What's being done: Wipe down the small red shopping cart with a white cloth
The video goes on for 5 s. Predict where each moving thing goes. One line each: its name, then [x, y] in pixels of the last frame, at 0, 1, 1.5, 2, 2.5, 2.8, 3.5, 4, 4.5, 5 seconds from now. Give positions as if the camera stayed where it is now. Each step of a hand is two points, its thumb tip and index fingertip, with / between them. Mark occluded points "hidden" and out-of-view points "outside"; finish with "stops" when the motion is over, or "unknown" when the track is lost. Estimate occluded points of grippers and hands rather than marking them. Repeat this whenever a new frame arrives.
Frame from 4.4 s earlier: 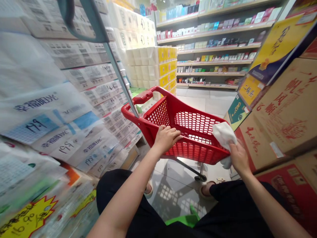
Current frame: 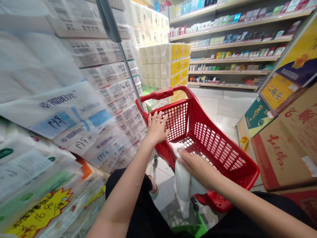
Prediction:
small red shopping cart: [196, 142] [192, 137] [185, 139] [181, 136] [180, 138] [181, 136] [180, 135] [179, 134] [184, 133] [192, 132]
white cloth: [182, 175] [176, 179] [162, 156] [172, 175] [188, 173] [206, 164] [203, 160] [237, 157] [197, 163] [210, 162]
left hand: [169, 130]/[166, 116] [171, 130]/[173, 126] [151, 138]/[157, 126] [169, 140]/[162, 127] [173, 158]/[173, 144] [178, 157]/[179, 151] [190, 183]/[180, 181] [185, 176]/[175, 174] [186, 174]/[182, 171] [186, 172]/[179, 168]
right hand: [181, 160]/[177, 155] [177, 188]/[175, 177] [159, 150]/[161, 142] [176, 184]/[172, 174] [205, 185]/[191, 176] [221, 177]/[208, 168] [219, 176]/[208, 166] [264, 156]/[245, 144] [189, 175]/[186, 165] [209, 175]/[205, 167]

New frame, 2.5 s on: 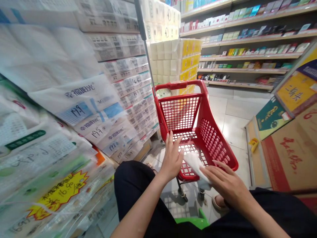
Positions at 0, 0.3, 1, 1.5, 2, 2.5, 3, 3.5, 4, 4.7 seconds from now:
small red shopping cart: [191, 132] [192, 130] [190, 130] [189, 128] [194, 128] [202, 127] [204, 128] [203, 126] [200, 127] [198, 125]
white cloth: [197, 167] [215, 160] [212, 155] [250, 153] [207, 157] [220, 158] [216, 161] [216, 157] [218, 158] [205, 155]
left hand: [182, 151]/[184, 138] [188, 151]/[189, 145] [199, 175]/[189, 173] [194, 169]/[184, 166] [195, 167]/[191, 165] [195, 165]/[188, 161] [192, 164]/[187, 161] [196, 164]/[192, 158] [199, 173]/[197, 163] [193, 160]/[189, 157]
right hand: [214, 179]/[200, 169] [230, 173]/[217, 163] [229, 172]/[218, 161] [280, 152]/[260, 141] [199, 168]/[195, 159] [218, 170]/[214, 162] [219, 170]/[211, 163] [205, 168]/[203, 163] [225, 162]/[217, 154] [206, 164]/[202, 158]

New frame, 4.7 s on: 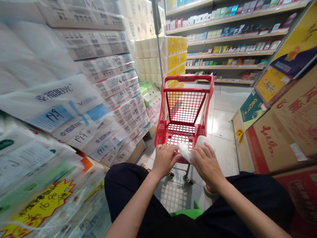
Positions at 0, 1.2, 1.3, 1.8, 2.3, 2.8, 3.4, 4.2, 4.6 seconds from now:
small red shopping cart: [184, 120] [183, 121] [183, 121] [181, 122] [178, 121] [179, 124] [187, 126] [200, 125] [198, 128]
white cloth: [192, 149] [197, 152] [201, 152] [191, 153] [190, 153] [194, 129] [207, 120] [174, 157] [226, 127]
left hand: [181, 155]/[178, 153] [179, 159]/[175, 160] [178, 162]/[173, 163] [166, 153]/[165, 156] [181, 162]/[184, 154] [183, 163]/[183, 164] [160, 147]/[158, 155] [164, 144]/[162, 152] [160, 143]/[157, 151]
right hand: [193, 157]/[190, 152] [199, 159]/[194, 152] [209, 161]/[203, 155] [198, 156]/[195, 154] [195, 158]/[191, 155] [200, 127]/[196, 126] [215, 120]/[213, 116] [179, 161]/[176, 155] [235, 129]/[229, 121]

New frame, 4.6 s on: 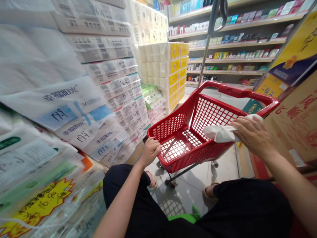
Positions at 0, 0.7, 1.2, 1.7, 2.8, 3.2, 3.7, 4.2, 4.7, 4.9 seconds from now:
small red shopping cart: [198, 131] [199, 127] [196, 130] [195, 131] [192, 131] [191, 131] [191, 131] [193, 129] stops
white cloth: [225, 132] [187, 148] [255, 122] [215, 130] hidden [238, 109] [209, 134] [178, 148] [194, 140] [195, 142]
left hand: [160, 145]/[157, 153] [178, 160]/[173, 157] [170, 156]/[165, 157] [169, 156]/[165, 158] [167, 157]/[164, 160] [168, 158]/[164, 160] [170, 157]/[167, 159] [169, 158]/[167, 159] [177, 154]/[178, 146] [184, 153]/[180, 139]
right hand: [234, 133]/[229, 125] [204, 146]/[196, 141] [268, 122]/[260, 108] [222, 140]/[216, 129] unknown

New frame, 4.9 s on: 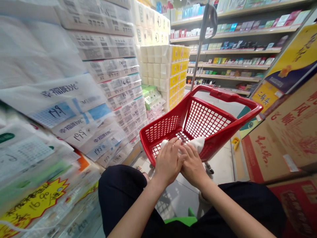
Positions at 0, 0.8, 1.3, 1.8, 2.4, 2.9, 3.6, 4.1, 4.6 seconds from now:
white cloth: [194, 144] [211, 134] [205, 136] [205, 138] [229, 133] [195, 151] [212, 144] [206, 142] [210, 146]
left hand: [184, 155]/[181, 141] [174, 153]/[176, 147] [172, 152]/[174, 147] [197, 145]/[201, 136] [196, 145]/[204, 134] [197, 145]/[203, 135] [198, 148]/[205, 133] [198, 147]/[205, 134] [201, 148]/[206, 134]
right hand: [177, 159]/[172, 149] [209, 138]/[210, 130] [220, 142]/[217, 136] [202, 146]/[207, 137] [224, 134]/[227, 130] [182, 158]/[180, 148] [203, 145]/[211, 140] [196, 148]/[206, 141] [198, 149]/[202, 144]

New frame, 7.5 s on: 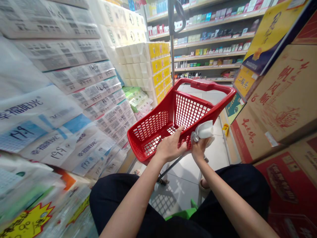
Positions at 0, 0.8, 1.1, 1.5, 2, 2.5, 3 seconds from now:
white cloth: [203, 132] [201, 137] [195, 139] [188, 141] [203, 105] [174, 133] [173, 144]
left hand: [184, 143]/[183, 126] [185, 141]/[184, 127] [180, 136]/[183, 126] [178, 135]/[182, 127] [177, 133]/[179, 123] [174, 136]/[174, 126] [164, 145]/[164, 143]
right hand: [193, 138]/[203, 130] [196, 142]/[201, 133] [166, 161]/[165, 155] [190, 145]/[188, 139] [202, 114]/[202, 112] [172, 149]/[165, 142] [188, 129]/[185, 125]

